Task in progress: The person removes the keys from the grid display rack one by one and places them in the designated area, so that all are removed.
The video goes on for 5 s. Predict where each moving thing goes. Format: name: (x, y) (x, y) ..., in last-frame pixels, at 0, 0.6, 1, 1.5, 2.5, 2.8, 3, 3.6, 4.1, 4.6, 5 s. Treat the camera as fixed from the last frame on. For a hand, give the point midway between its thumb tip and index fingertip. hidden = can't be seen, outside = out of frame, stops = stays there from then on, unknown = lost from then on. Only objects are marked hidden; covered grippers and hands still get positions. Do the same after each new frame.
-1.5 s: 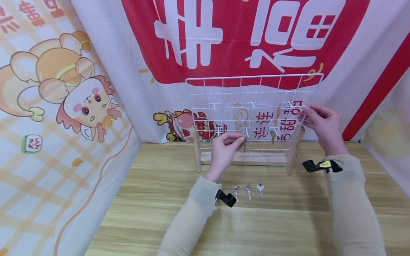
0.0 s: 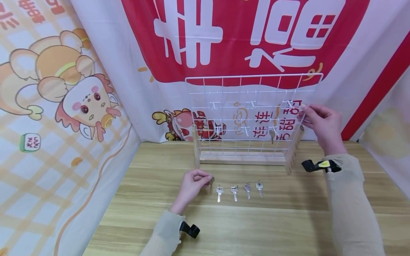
silver key: (211, 183) (209, 192) stops
left hand: (207, 176) (204, 185) (204, 184) (204, 184) (224, 160) (243, 156) (256, 152) (267, 135) (269, 131) stops

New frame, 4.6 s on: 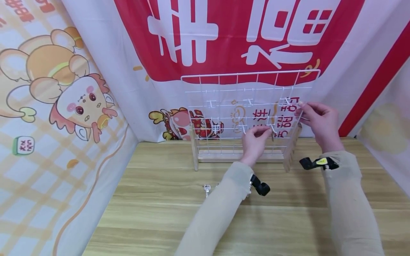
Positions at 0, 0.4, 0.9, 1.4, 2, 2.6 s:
silver key: (272, 134) (270, 137) (271, 140) (269, 141) (221, 149) (197, 181)
left hand: (268, 129) (267, 130) (268, 133) (263, 133) (215, 144) (191, 175)

